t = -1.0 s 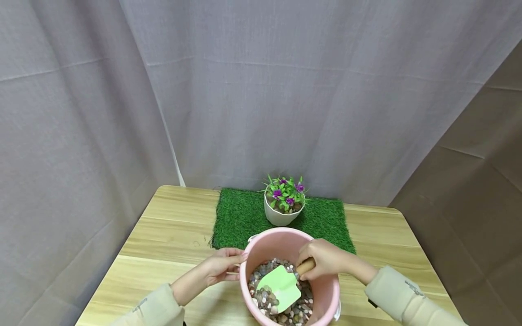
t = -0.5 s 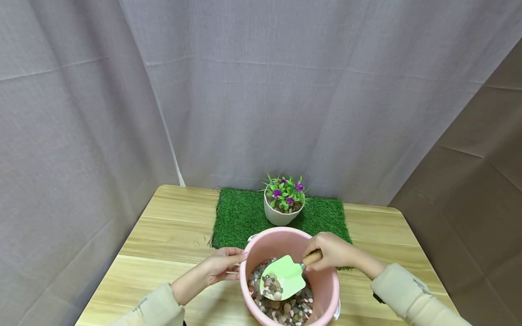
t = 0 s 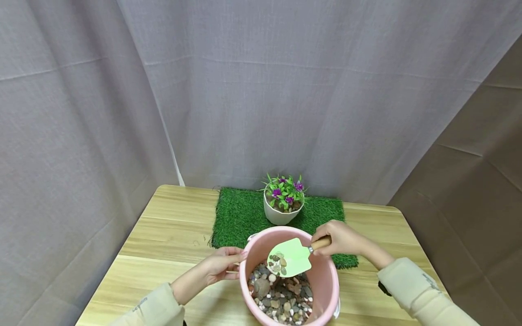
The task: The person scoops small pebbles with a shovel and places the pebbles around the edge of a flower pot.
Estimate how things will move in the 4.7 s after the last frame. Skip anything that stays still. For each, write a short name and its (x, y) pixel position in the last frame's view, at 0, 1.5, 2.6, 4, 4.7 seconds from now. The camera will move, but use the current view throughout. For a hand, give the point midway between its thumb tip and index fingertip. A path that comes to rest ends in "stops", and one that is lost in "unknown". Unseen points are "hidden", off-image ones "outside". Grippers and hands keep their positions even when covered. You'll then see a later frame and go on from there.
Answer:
green shovel with wooden handle: (297, 254) (330, 203) (317, 192) (329, 186) (304, 251)
right hand: (321, 247) (354, 204) (336, 195) (352, 193) (331, 249)

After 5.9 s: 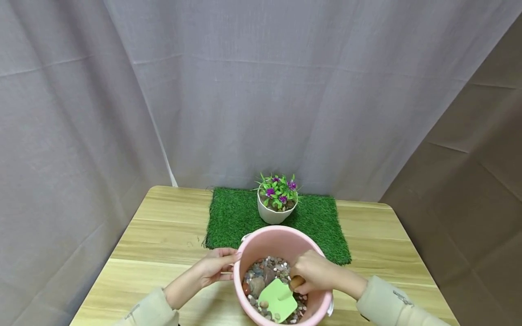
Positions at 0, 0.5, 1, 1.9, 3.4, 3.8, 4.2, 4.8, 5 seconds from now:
green shovel with wooden handle: (282, 296) (281, 296) (278, 289) (279, 278) (308, 231) (316, 215) (327, 197) (317, 187) (309, 186)
right hand: (307, 283) (303, 283) (298, 276) (302, 267) (332, 229) (339, 215) (348, 201) (338, 191) (328, 190)

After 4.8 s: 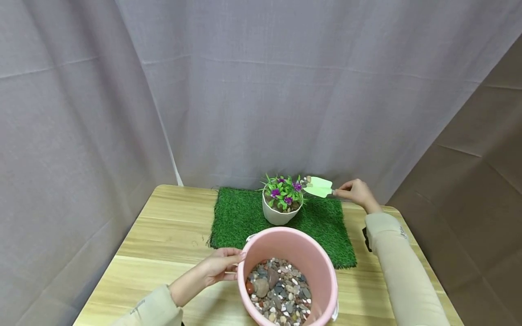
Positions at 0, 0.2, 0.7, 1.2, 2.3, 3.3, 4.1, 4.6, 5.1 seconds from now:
green shovel with wooden handle: (323, 188) (315, 187) (306, 182) (307, 179) (329, 182) (299, 254) (296, 287) (286, 292) (283, 287)
right hand: (344, 193) (334, 192) (325, 185) (327, 182) (353, 187) (326, 247) (317, 272) (309, 282) (306, 276)

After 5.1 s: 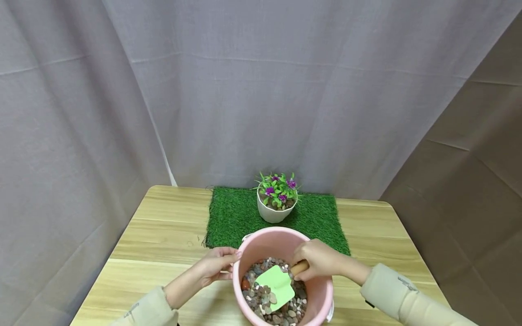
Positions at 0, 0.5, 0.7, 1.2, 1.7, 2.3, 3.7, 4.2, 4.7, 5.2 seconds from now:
green shovel with wooden handle: (279, 285) (280, 280) (285, 271) (295, 253) (300, 246) (308, 233) (305, 214) (298, 208) (293, 203) (294, 203)
right hand: (302, 274) (304, 269) (310, 261) (319, 248) (324, 243) (332, 232) (325, 217) (318, 214) (315, 205) (317, 202)

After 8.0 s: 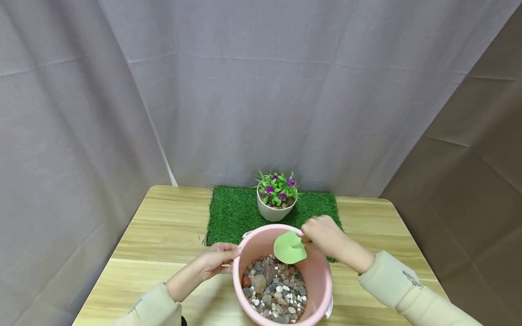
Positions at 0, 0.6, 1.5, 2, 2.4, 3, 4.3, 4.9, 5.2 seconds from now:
green shovel with wooden handle: (294, 245) (299, 268) (281, 291) (279, 284) (282, 272) (292, 245) (329, 190) (319, 182) (310, 182)
right hand: (319, 237) (319, 253) (302, 279) (301, 271) (304, 262) (317, 240) (350, 196) (339, 188) (329, 187)

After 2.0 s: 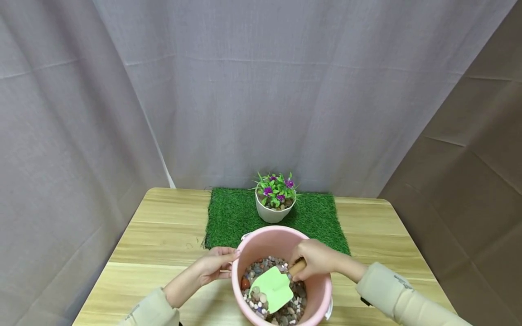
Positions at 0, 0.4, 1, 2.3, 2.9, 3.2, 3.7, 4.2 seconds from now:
green shovel with wooden handle: (278, 286) (281, 274) (291, 247) (328, 191) (317, 183) (308, 183) (300, 179) (293, 176)
right hand: (300, 273) (303, 263) (316, 241) (349, 196) (337, 189) (327, 188) (318, 182) (312, 177)

